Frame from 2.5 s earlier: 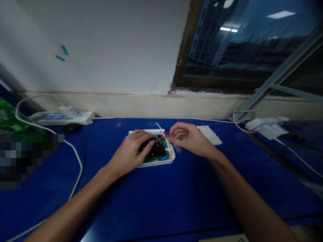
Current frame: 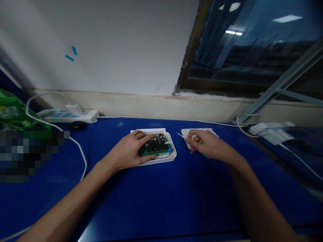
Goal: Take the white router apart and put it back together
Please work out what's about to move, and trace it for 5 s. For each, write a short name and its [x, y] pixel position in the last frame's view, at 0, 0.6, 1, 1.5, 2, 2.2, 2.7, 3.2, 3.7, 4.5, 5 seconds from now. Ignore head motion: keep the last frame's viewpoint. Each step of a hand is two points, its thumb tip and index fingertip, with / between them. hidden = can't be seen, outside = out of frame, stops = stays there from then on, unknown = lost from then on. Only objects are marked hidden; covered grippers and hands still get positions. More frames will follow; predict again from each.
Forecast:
red and clear screwdriver: [188, 141] [180, 159] stops
green router circuit board: [153, 146] [152, 146] [152, 146] [154, 148] [154, 150] [154, 150] [152, 139] [152, 137] [154, 142] [150, 135] [147, 135]
white router housing tray: [152, 148] [152, 149] [151, 149] [152, 149] [153, 151] [154, 152] [156, 156] stops
left hand: [155, 157]/[156, 136] [155, 156]/[156, 138] [155, 157]/[155, 139] [154, 162]/[156, 138] [145, 135]/[150, 132] [144, 132]/[150, 133] [144, 132]/[142, 129] [143, 132]/[139, 126] [142, 142]/[146, 132] [143, 131]/[142, 130] [143, 130]/[142, 129]
right hand: [185, 140]/[188, 145] [166, 135]/[165, 135] [161, 138]/[160, 138] [164, 138]/[163, 140] [167, 140]/[165, 141] [168, 140]/[166, 141] [170, 136]/[169, 136] [174, 129]/[169, 123] [168, 145]/[160, 139] [165, 141]/[166, 141] [169, 137]/[169, 138]

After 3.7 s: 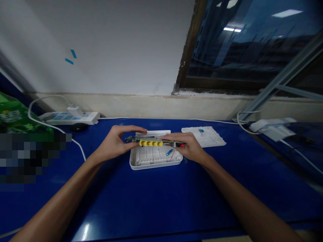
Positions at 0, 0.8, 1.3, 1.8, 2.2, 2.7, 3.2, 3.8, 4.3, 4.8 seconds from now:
green router circuit board: [155, 141] [150, 135] [147, 134] [150, 137] stops
left hand: [143, 141]/[146, 132] [143, 131]/[143, 130] [144, 130]/[142, 129] [148, 133]/[147, 132] [151, 135]/[149, 132] [154, 145]/[150, 129] [153, 142]/[150, 129] [153, 143]/[150, 129] [152, 142]/[149, 129] [152, 139]/[149, 130]
right hand: [168, 144]/[161, 138] [166, 140]/[166, 140] [169, 137]/[170, 137] [167, 134]/[165, 131] [164, 136]/[163, 138] [166, 136]/[166, 139] [166, 136]/[166, 139] [165, 134]/[165, 135] [168, 134]/[168, 136] [169, 137]/[168, 140]

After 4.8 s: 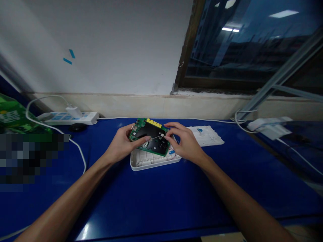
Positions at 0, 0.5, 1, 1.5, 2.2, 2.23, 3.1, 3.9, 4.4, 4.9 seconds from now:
green router circuit board: [151, 137] [151, 137] [150, 137] [151, 137] [150, 137] [150, 137] [151, 134] [152, 146] [149, 147] [150, 144]
left hand: [151, 138]/[148, 129] [152, 142]/[148, 129] [152, 141]/[148, 128] [152, 142]/[148, 128] [152, 142]/[148, 129] [151, 142]/[149, 129] [146, 133]/[147, 125] [140, 149]/[146, 144] [139, 148]/[141, 149] [142, 143]/[143, 142]
right hand: [168, 136]/[167, 139] [169, 138]/[168, 141] [170, 138]/[168, 141] [169, 138]/[169, 141] [168, 140]/[167, 143] [168, 141]/[167, 144] [174, 148]/[172, 148] [172, 158]/[170, 148] [169, 166]/[162, 146] [171, 166]/[160, 132]

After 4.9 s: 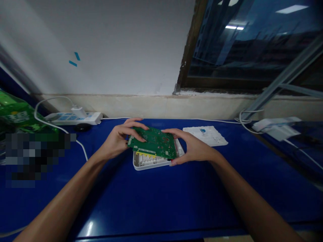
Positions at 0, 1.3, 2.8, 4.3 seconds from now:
green router circuit board: [152, 144] [147, 135] [145, 135] [158, 149]
left hand: [145, 143]/[145, 142] [141, 128]/[141, 126] [142, 128]/[139, 125] [155, 142]/[152, 129]
right hand: [174, 167]/[163, 132] [171, 136]/[170, 125] [170, 138]/[171, 128] [177, 134]/[176, 132]

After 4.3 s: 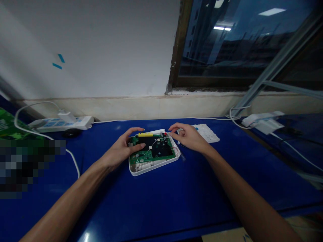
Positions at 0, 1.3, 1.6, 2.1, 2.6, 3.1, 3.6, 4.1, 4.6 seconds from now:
green router circuit board: [151, 151] [150, 151] [151, 151] [154, 155] [153, 157] stops
left hand: [148, 144]/[145, 130] [145, 142]/[143, 130] [146, 143]/[144, 130] [134, 132]/[133, 129] [132, 185]/[145, 140] [133, 182]/[143, 142] [133, 184]/[143, 144] [133, 182]/[144, 140] [132, 182]/[144, 141]
right hand: [170, 134]/[169, 132] [166, 144]/[165, 140] [163, 144]/[164, 142] [166, 142]/[165, 144] [166, 144]/[165, 146] [165, 145]/[165, 147] stops

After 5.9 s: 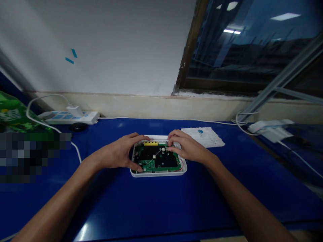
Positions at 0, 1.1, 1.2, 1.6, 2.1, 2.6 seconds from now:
left hand: [142, 171]/[151, 141] [140, 170]/[147, 142] [140, 172]/[147, 143] [139, 178]/[148, 145] [138, 179]/[149, 143] [139, 176]/[148, 142]

